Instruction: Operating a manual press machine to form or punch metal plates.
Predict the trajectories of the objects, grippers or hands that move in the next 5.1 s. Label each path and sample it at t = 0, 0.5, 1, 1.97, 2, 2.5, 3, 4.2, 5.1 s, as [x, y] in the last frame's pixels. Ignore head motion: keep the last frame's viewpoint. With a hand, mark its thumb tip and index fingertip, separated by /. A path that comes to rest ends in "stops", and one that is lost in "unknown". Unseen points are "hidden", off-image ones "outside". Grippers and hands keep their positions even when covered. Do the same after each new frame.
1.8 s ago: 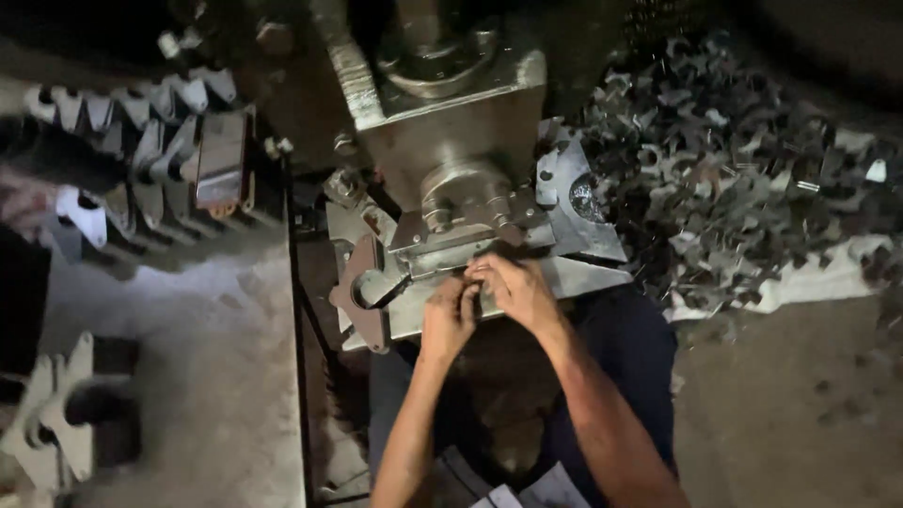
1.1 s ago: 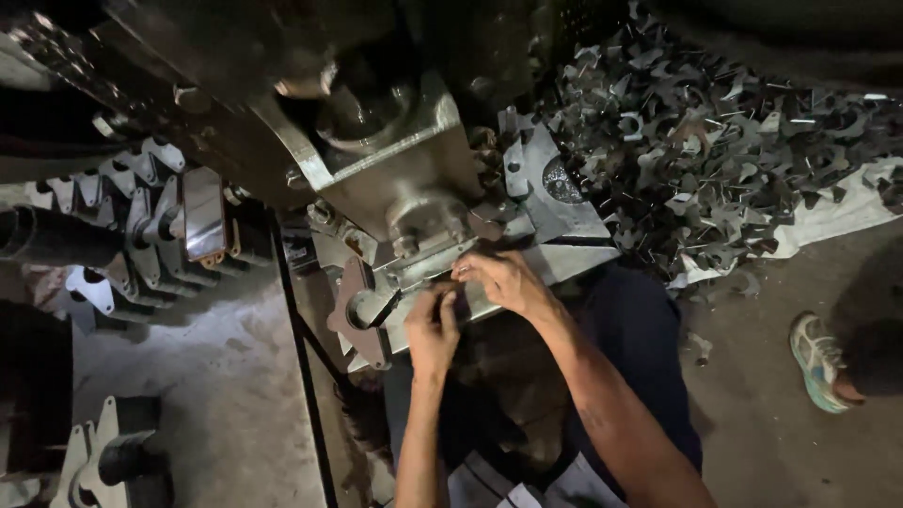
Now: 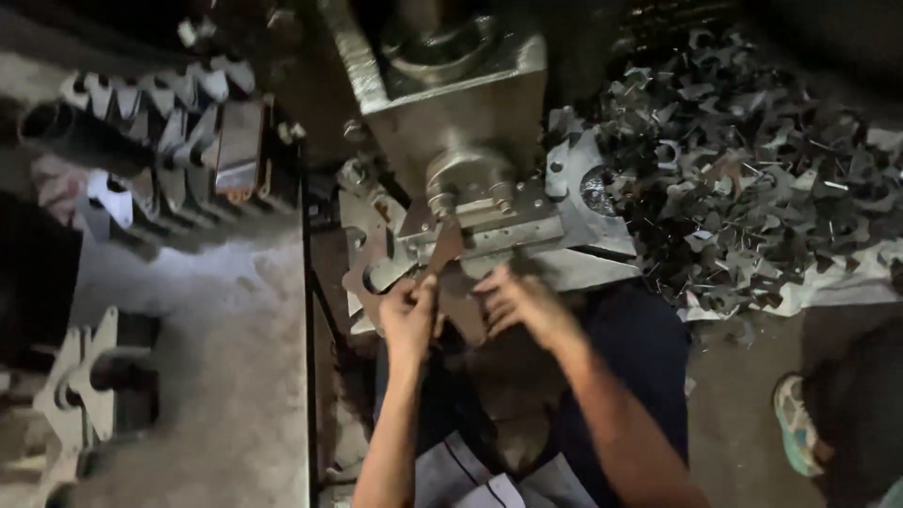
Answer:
rusty notched metal plate: [450, 279] [452, 261] [442, 265] [457, 256] [462, 252] [496, 232] [483, 235] hidden hidden
rusty notched metal plate: [360, 278] [360, 278] [360, 278] [360, 278] [360, 278] [360, 278] [360, 278] [441, 274] [434, 262]
left hand: [430, 278]/[431, 297] [435, 243]/[439, 270] [441, 293]/[438, 295] [452, 271]/[454, 261] [457, 274]/[457, 261] [471, 279]/[472, 270] [441, 285]/[442, 276] [427, 275]/[431, 289] [423, 289]/[419, 288]
right hand: [502, 269]/[480, 291] [470, 274]/[464, 295] [466, 278]/[462, 298] [486, 284]/[476, 289] [479, 287]/[471, 290] [495, 263]/[479, 256] [476, 258]/[486, 225] [456, 297]/[447, 323] [453, 259]/[448, 281]

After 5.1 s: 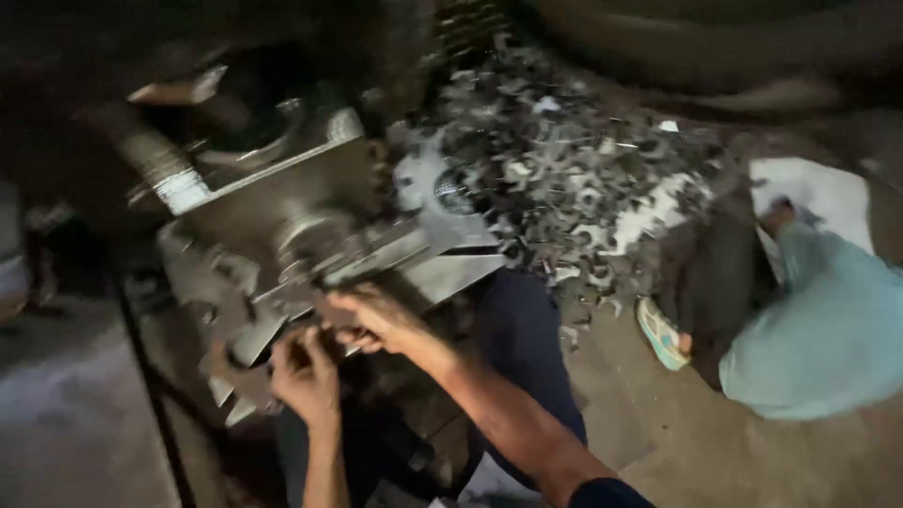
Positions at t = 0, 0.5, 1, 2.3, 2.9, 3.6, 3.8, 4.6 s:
rusty notched metal plate: [313, 299] [339, 284] [358, 288] [370, 258] [436, 273] [442, 348] [447, 350] [435, 381]
left hand: [309, 330]/[303, 330] [298, 304]/[297, 298] [339, 313]/[342, 300] [353, 312]/[353, 307] [353, 311]/[351, 305] [349, 300]/[348, 295] [350, 299]/[349, 296] [359, 300]/[358, 297]
right hand: [335, 290]/[335, 314] [386, 263]/[362, 272] [358, 315]/[342, 313] [373, 264]/[363, 256] [435, 287]/[433, 275] [468, 338]/[456, 325] [471, 344]/[460, 330] [456, 377]/[445, 360]

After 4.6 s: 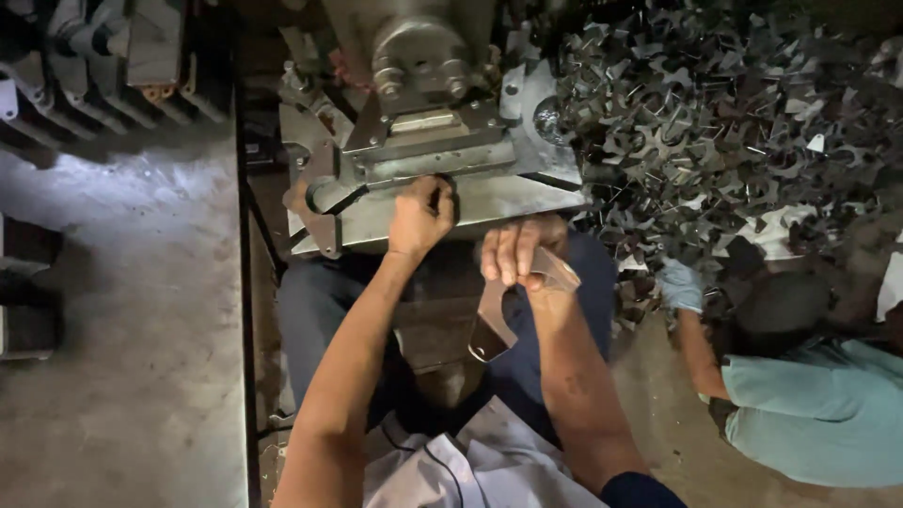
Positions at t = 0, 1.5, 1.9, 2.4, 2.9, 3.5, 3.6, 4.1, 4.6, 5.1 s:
rusty notched metal plate: [301, 199] [288, 204] [255, 183] [404, 199] [406, 195] [406, 181] [406, 183] [420, 168] [462, 177] [478, 155]
gray notched metal plate: hidden hidden hidden [301, 215] [301, 215] [301, 215] [301, 215] [301, 215] [301, 215] [294, 187]
left hand: [445, 191]/[444, 189] [294, 194]/[267, 217] [290, 198]/[270, 211] [387, 183]/[391, 209] [394, 197]/[394, 207] [386, 193]/[384, 202] [385, 191]/[382, 197] [409, 212]/[399, 177] [401, 200]/[404, 186] [314, 205]/[283, 202]
right hand: [534, 286]/[526, 268] [437, 254]/[428, 256] [418, 252]/[412, 262] [427, 212]/[422, 230] [424, 205]/[422, 229] [425, 191]/[423, 221] [424, 192]/[419, 221] [468, 177]/[444, 180] [459, 204]/[448, 198] [478, 196]/[464, 184]

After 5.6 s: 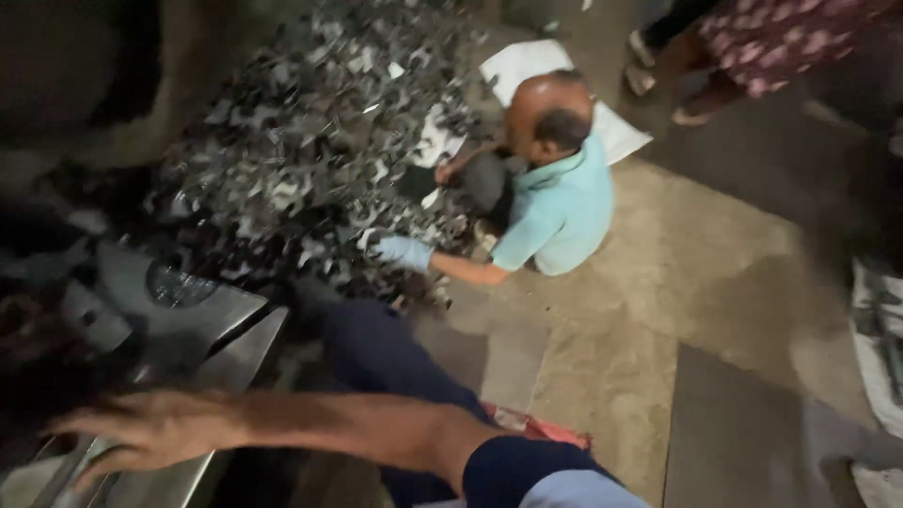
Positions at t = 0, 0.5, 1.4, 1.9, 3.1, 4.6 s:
gray notched metal plate: hidden hidden [74, 434] [69, 437] [62, 376] hidden
gray notched metal plate: hidden hidden outside outside outside [133, 480]
right hand: [119, 456]/[73, 438] [212, 320]/[190, 331] [92, 429]/[126, 439] [90, 426]/[118, 432] [112, 416]/[88, 422] [218, 199]/[211, 203]

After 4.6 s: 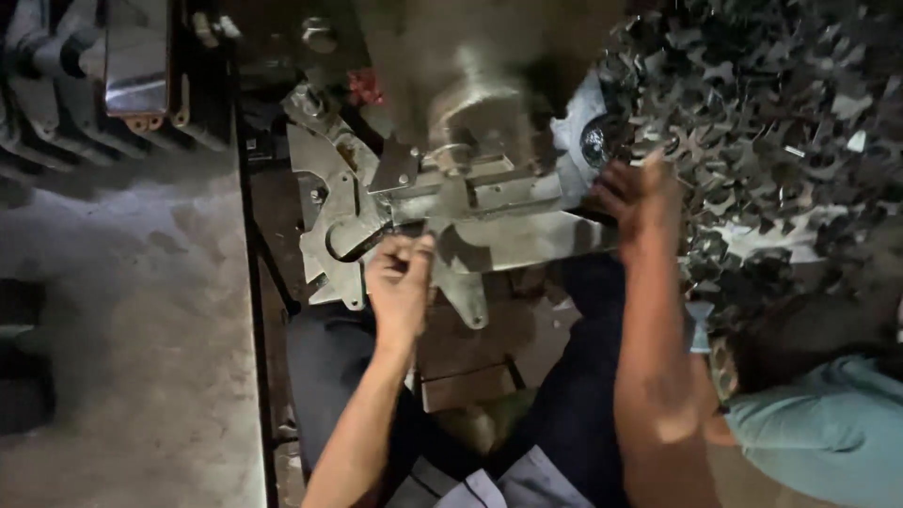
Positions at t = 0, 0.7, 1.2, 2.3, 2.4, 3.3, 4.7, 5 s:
gray notched metal plate: [447, 261] [436, 213] [425, 203] [451, 234] [473, 216] [490, 190] hidden hidden
gray notched metal plate: [320, 243] [320, 243] [320, 243] [320, 243] [320, 243] [299, 213] [428, 226] [428, 220]
left hand: [422, 239]/[415, 252] [413, 204]/[416, 220] [416, 228]/[410, 229] [428, 226]/[436, 213] [450, 229]/[454, 214] [334, 228]/[302, 222] [417, 236]/[420, 253] [409, 235]/[416, 241]
right hand: [668, 149]/[644, 145] [459, 231]/[453, 252] [454, 222]/[445, 244] [489, 253]/[477, 244] [491, 247]/[480, 240] [508, 210]/[486, 200] [452, 259]/[442, 288] [452, 233]/[450, 263]

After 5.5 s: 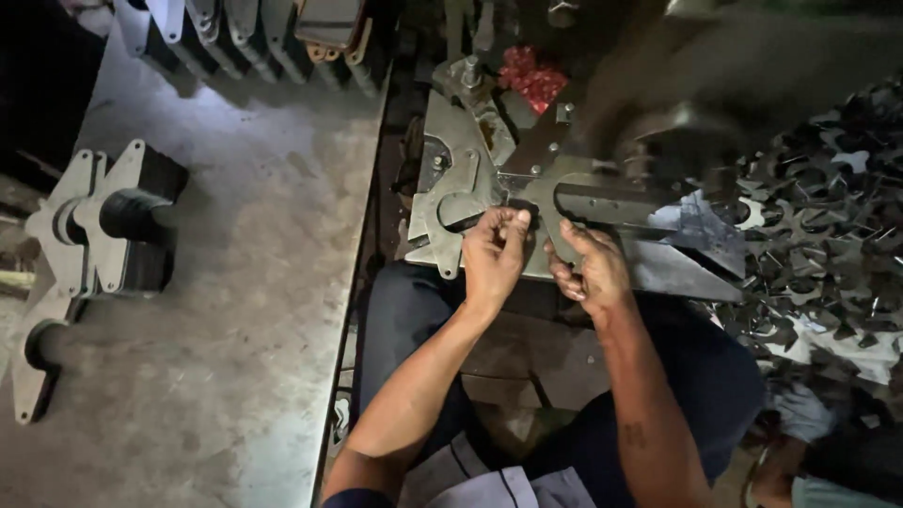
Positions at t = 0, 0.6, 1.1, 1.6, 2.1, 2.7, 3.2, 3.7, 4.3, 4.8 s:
gray notched metal plate: [545, 202] [569, 196] [559, 219] [623, 178] [627, 168] [637, 162] hidden hidden hidden hidden
gray notched metal plate: [430, 213] [430, 213] [430, 213] [430, 213] [415, 147] [427, 149] [540, 206] [550, 192] [546, 176] [587, 185]
left hand: [527, 214]/[524, 222] [540, 212]/[543, 187] [539, 211]/[545, 201] [526, 207]/[531, 197] [437, 184]/[407, 182] [440, 169]/[421, 175] [532, 193]/[521, 206] [540, 177]/[535, 201] [530, 200]/[527, 201] [561, 199]/[565, 167]
right hand: [569, 221]/[555, 245] [624, 208]/[598, 209] [605, 253]/[591, 252] [614, 212]/[607, 201] [616, 207]/[599, 193] [662, 177]/[665, 156] [685, 199]/[637, 218] [573, 211]/[554, 233] [572, 203]/[554, 223] [622, 191]/[577, 210]

